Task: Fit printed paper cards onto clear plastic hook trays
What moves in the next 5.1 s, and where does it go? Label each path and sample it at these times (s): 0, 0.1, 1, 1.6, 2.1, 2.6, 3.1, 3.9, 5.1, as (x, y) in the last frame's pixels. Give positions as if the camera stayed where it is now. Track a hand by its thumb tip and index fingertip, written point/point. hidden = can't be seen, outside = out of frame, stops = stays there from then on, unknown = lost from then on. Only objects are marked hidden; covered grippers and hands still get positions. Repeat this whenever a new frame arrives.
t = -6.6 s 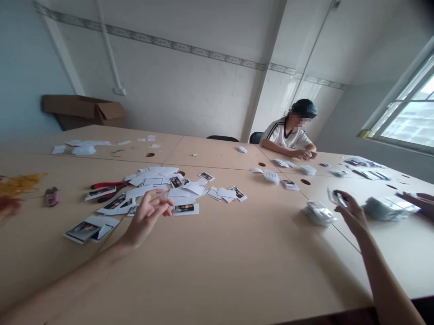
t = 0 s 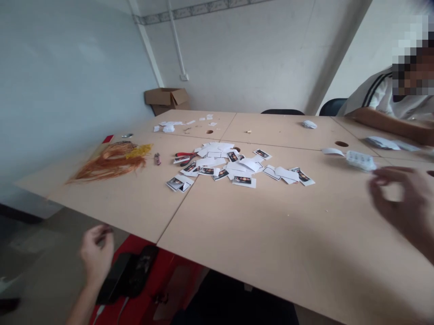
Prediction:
printed paper card with dark picture: (191, 168) (191, 168) (191, 168) (191, 168) (191, 168) (190, 165) (190, 166) (193, 162) (191, 152)

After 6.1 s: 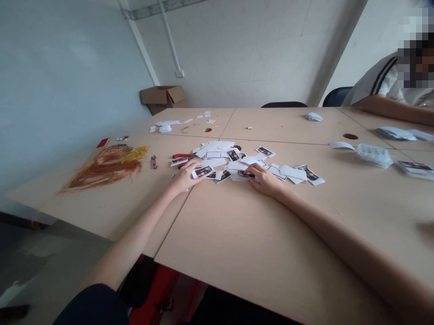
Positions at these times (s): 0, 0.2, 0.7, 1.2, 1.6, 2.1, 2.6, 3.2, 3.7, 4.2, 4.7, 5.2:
printed paper card with dark picture: (203, 171) (203, 171) (199, 165) (201, 166) (201, 169) (204, 170) (204, 169) (194, 165) (193, 162) (196, 163) (198, 163) (200, 165)
left hand: (204, 177)/(204, 167) (203, 176)/(204, 167) (201, 170)/(200, 162) (201, 171)/(201, 162) (202, 172)/(202, 163) (203, 173)/(203, 164) (202, 174)/(205, 164) (193, 166)/(192, 161) (191, 162)/(192, 162) (193, 163)/(194, 160) (193, 164)/(192, 162) (195, 166)/(195, 163)
right hand: (252, 179)/(245, 174) (253, 179)/(245, 174) (253, 179)/(245, 174) (253, 179)/(245, 174) (252, 179)/(245, 174) (252, 179)/(245, 174) (252, 179)/(245, 174) (252, 179)/(244, 175) (252, 177)/(246, 173) (261, 167)/(255, 163) (357, 159)/(368, 148) (351, 160)/(359, 150)

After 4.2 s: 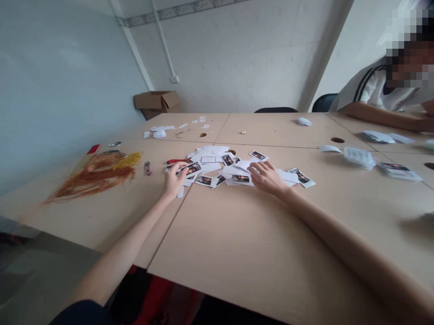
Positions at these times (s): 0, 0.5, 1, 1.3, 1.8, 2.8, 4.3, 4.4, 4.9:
printed paper card with dark picture: (191, 169) (193, 169) (195, 171) (196, 171) (199, 173) (206, 174) (213, 187) (216, 185) (219, 185)
clear plastic hook tray: (359, 155) (357, 154) (357, 153) (358, 148) (248, 166) (246, 196) stops
left hand: (188, 169)/(189, 166) (188, 170)/(186, 168) (190, 172)/(190, 169) (191, 172)/(191, 167) (194, 174)/(196, 168) (202, 176)/(201, 170) (209, 186)/(209, 182) (208, 186)/(210, 182) (210, 188)/(211, 187)
right hand: (255, 172)/(249, 168) (344, 162)/(354, 151) (339, 163)/(346, 153) (357, 152)/(370, 139) (262, 164)/(254, 153) (233, 194)/(228, 178) (230, 203)/(222, 186) (232, 200)/(226, 183) (232, 199)/(229, 178)

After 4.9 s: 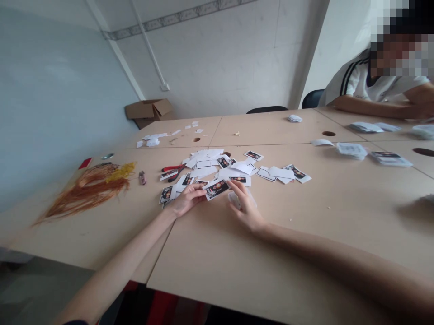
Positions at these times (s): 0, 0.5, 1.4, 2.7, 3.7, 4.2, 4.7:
printed paper card with dark picture: (216, 188) (214, 183) (213, 181) (207, 186) (214, 196) stops
left hand: (207, 192)/(208, 191) (205, 188)/(207, 185) (214, 199)/(215, 197) (211, 199)/(213, 202) (216, 203)/(213, 202) (216, 202)/(214, 202) (217, 203)/(217, 202)
right hand: (230, 201)/(225, 179) (231, 201)/(223, 180) (230, 209)/(221, 184) (229, 215)/(213, 199) (227, 206)/(216, 201) (228, 204)/(219, 200) (227, 201)/(219, 200)

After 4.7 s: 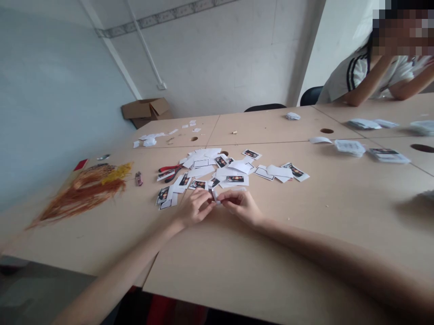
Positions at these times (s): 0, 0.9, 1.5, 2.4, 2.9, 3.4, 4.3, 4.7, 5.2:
right hand: (225, 202)/(217, 201) (227, 203)/(218, 201) (221, 202)/(219, 201) (224, 205)/(227, 198) stops

